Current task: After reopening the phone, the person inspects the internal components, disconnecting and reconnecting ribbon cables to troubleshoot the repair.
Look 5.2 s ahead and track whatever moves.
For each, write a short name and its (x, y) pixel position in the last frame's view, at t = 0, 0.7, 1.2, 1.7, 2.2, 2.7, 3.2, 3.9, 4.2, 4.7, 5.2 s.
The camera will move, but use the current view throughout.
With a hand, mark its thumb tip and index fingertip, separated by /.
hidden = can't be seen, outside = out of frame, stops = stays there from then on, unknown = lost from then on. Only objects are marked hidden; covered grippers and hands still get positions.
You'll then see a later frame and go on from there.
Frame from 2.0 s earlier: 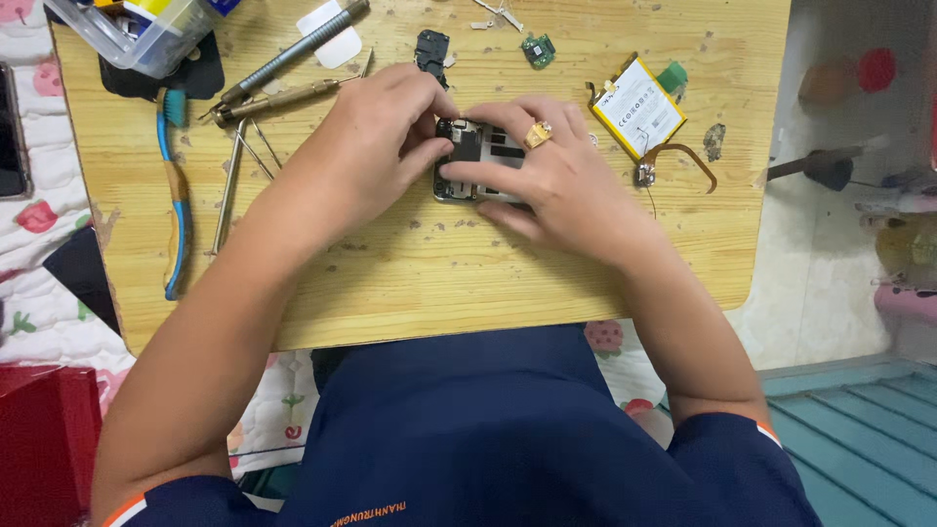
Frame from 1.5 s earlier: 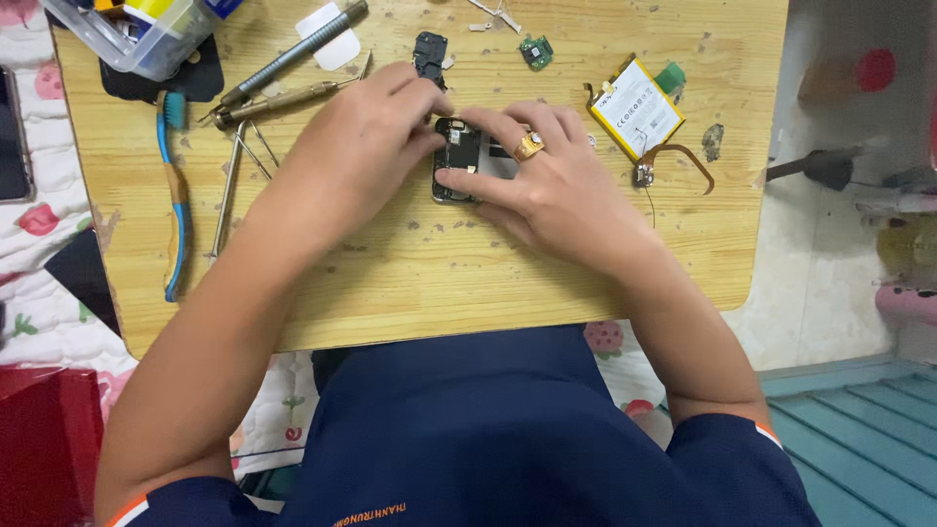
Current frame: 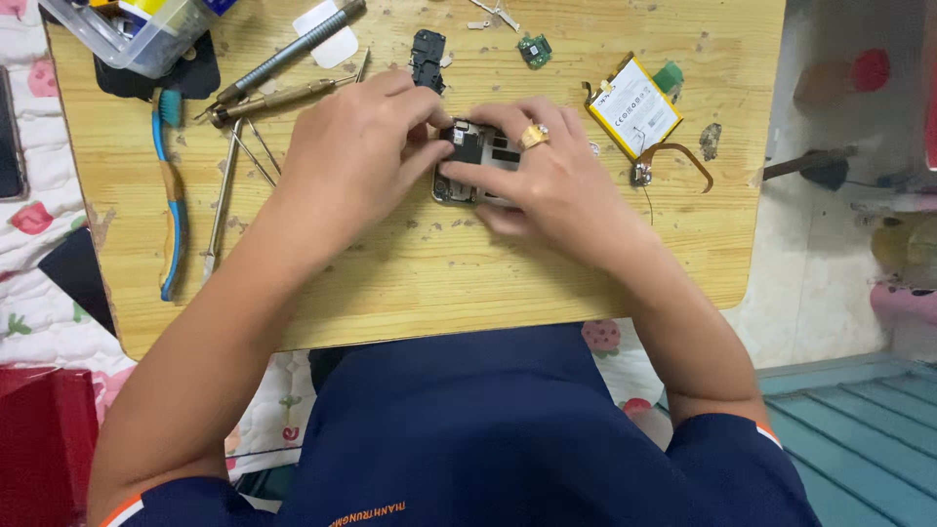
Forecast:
opened phone chassis: (498, 165) (520, 191) (522, 206) (515, 204) (517, 208) (516, 208) (514, 207) (511, 217) (514, 220) (513, 219) (516, 212)
small black plastic board cover: (442, 158) (503, 133) (494, 142) (494, 125) (498, 127) (453, 95) (478, 114) (483, 131) (480, 140) (484, 146) (498, 137)
left hand: (444, 147)/(432, 136) (490, 147)/(504, 122) (482, 156)/(494, 155) (479, 139)/(482, 122) (472, 145)/(474, 129) (434, 96)/(434, 97) (463, 117)/(467, 107) (471, 129)/(475, 120) (470, 134)/(476, 129) (472, 143)/(477, 139) (476, 131)/(480, 130)
right hand: (478, 191)/(448, 165) (506, 136)/(519, 157) (512, 134)/(532, 161) (509, 138)/(504, 141) (505, 142)/(497, 143) (508, 140)/(505, 147) (494, 156)/(511, 148) (489, 162)/(502, 157) (486, 163)/(499, 160) (486, 163)/(502, 161) (496, 154)/(506, 150)

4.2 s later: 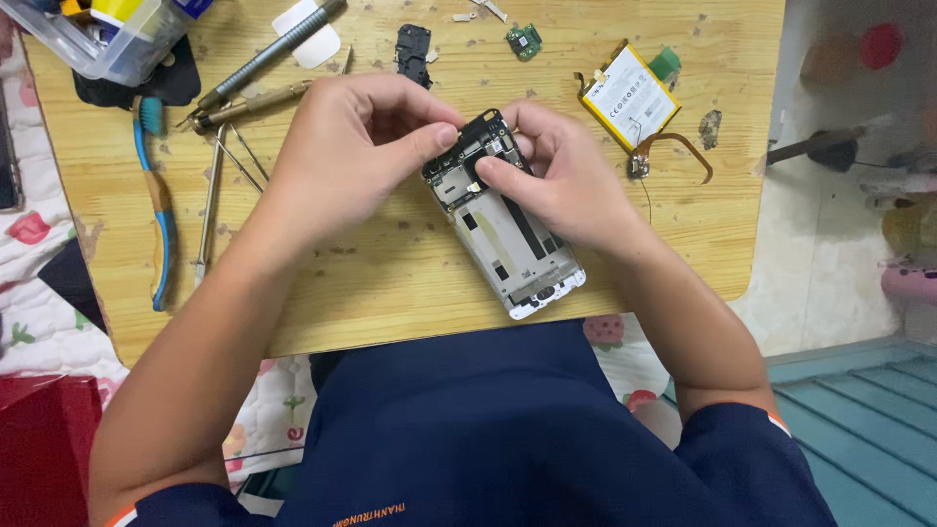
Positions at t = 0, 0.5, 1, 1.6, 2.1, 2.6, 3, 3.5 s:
opened phone chassis: (505, 220) (505, 218) (507, 211) (517, 196) (513, 201) (511, 205) (489, 132) (495, 165)
small black plastic board cover: (467, 139) (471, 145) (485, 136) (505, 137) (504, 152) (495, 126) (463, 82) (434, 157)
left hand: (457, 133)/(463, 128) (459, 142)/(463, 138) (461, 130)/(465, 129) (478, 155)/(481, 131) (481, 154)/(490, 145) (468, 134)/(475, 139) (441, 101)/(435, 107) (258, 108)/(254, 110)
right hand: (475, 162)/(488, 158) (475, 162)/(491, 159) (485, 152)/(495, 148) (550, 115)/(536, 136) (533, 136)/(543, 145) (530, 95)/(513, 131) (457, 193)/(486, 59) (483, 206)/(444, 140)

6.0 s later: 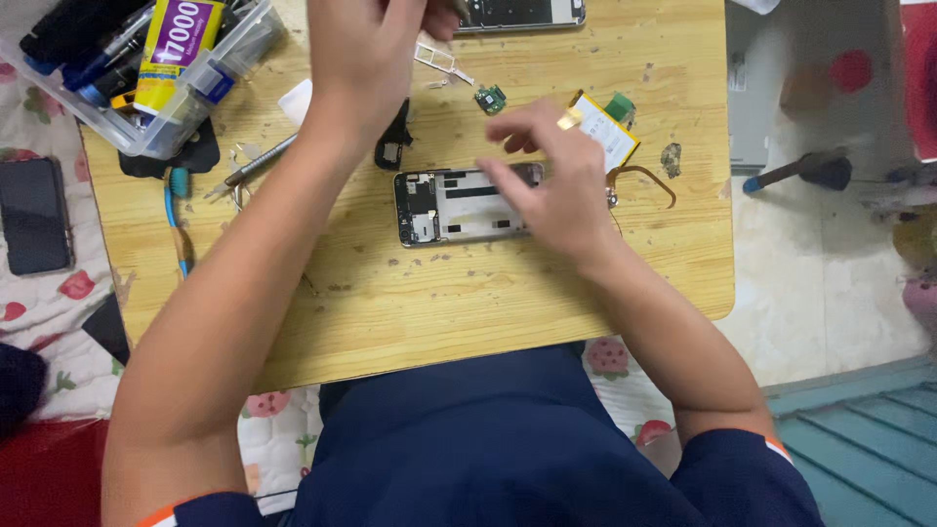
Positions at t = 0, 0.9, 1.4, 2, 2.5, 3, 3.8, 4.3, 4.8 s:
bronze precision screwdriver: (452, 7) (397, 106) (411, 127) (407, 126) (390, 118) (353, 151) (364, 152) (371, 153) (369, 158)
left hand: outside (415, 100)/(418, 98) (436, 130)/(439, 125) (431, 125)/(431, 126) (422, 136)/(417, 96) (383, 154)/(356, 131) (393, 159)/(397, 137) (378, 154)/(395, 126) (386, 153)/(398, 133)
right hand: (480, 156)/(487, 134) (464, 163)/(478, 171) (466, 157)/(482, 171) (465, 161)/(479, 169) (436, 211)/(453, 138) (420, 250)/(404, 192) (422, 244)/(399, 192) stops

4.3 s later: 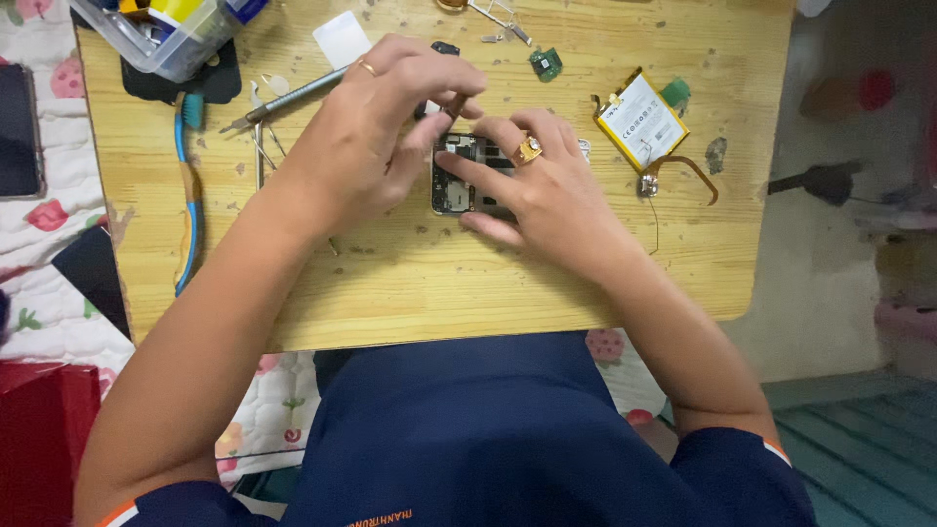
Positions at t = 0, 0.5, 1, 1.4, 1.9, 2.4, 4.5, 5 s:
bronze precision screwdriver: (455, 105) (455, 111) (452, 111) (451, 115) (423, 108) (467, 138) hidden hidden
left hand: (439, 110)/(472, 80) (448, 109)/(475, 88) (453, 110)/(471, 90) (448, 109)/(475, 95) (436, 116)/(449, 73) (485, 163)/(458, 104) unknown
right hand: (459, 218)/(443, 160) (460, 214)/(443, 159) (457, 212)/(443, 157) (459, 212)/(439, 153) (455, 215)/(446, 157) (496, 177)/(505, 172) (640, 87)/(631, 79) (639, 82)/(634, 76)

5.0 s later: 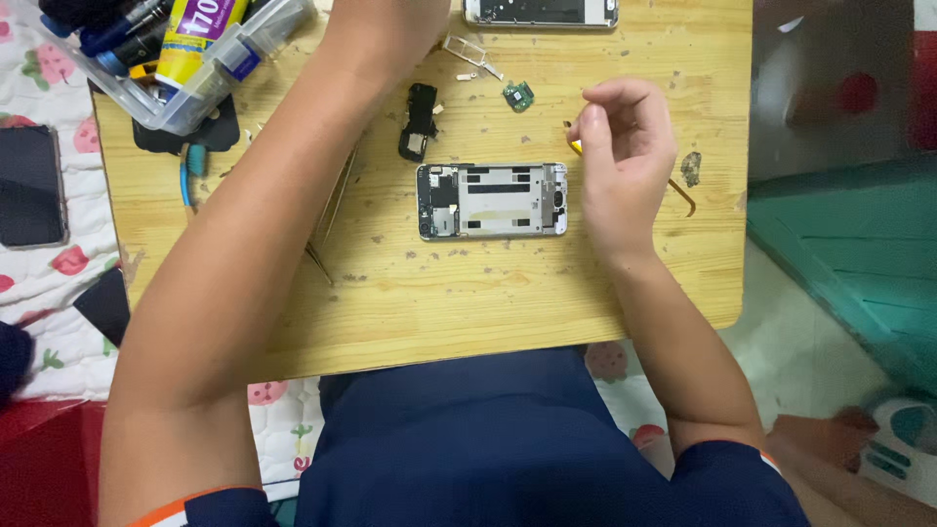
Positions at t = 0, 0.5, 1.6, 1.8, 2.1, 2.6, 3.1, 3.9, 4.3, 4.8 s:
bronze precision screwdriver: hidden (475, 39) (416, 124) (422, 126) (419, 127) (415, 130) hidden hidden hidden hidden
right hand: (594, 105)/(588, 100) (523, 134)/(532, 83) (470, 169)/(480, 173) (470, 171)/(479, 172) (470, 176)/(483, 175) (440, 237)/(457, 137) (454, 233)/(461, 146) (449, 231)/(451, 159) (451, 228)/(471, 173) (453, 232)/(466, 166)

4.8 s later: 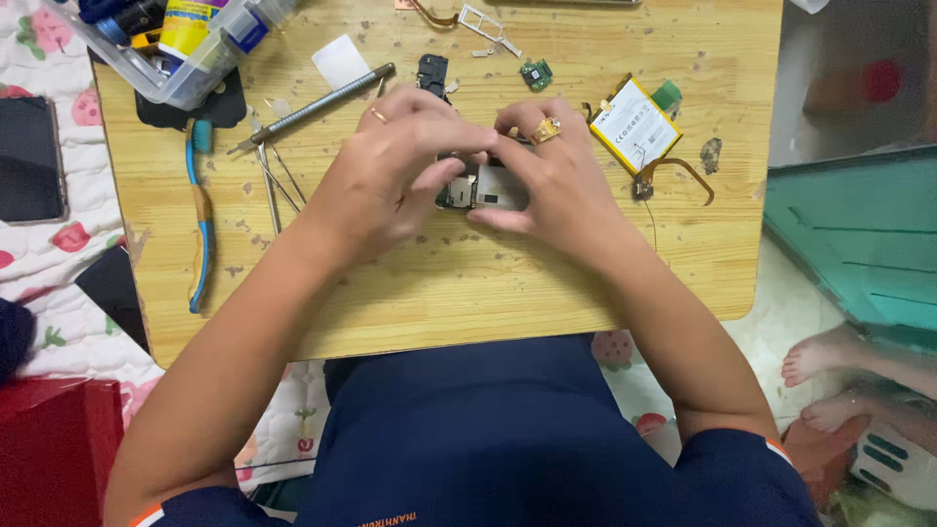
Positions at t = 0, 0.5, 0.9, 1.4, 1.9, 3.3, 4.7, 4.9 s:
bronze precision screwdriver: hidden hidden hidden hidden hidden (458, 7) (470, 92) (481, 107)
left hand: (456, 154)/(486, 139) (476, 157)/(485, 147) (474, 156)/(486, 140) (478, 172)/(475, 142) (468, 156)/(477, 137) (486, 36)/outside (482, 101)/(481, 75) (488, 113)/(492, 91)
right hand: (467, 215)/(482, 148) (466, 216)/(474, 133) (465, 218)/(477, 138) (467, 217)/(474, 135) (468, 219)/(476, 138) (468, 221)/(463, 127) (501, 146)/(513, 105) (500, 149)/(509, 116)

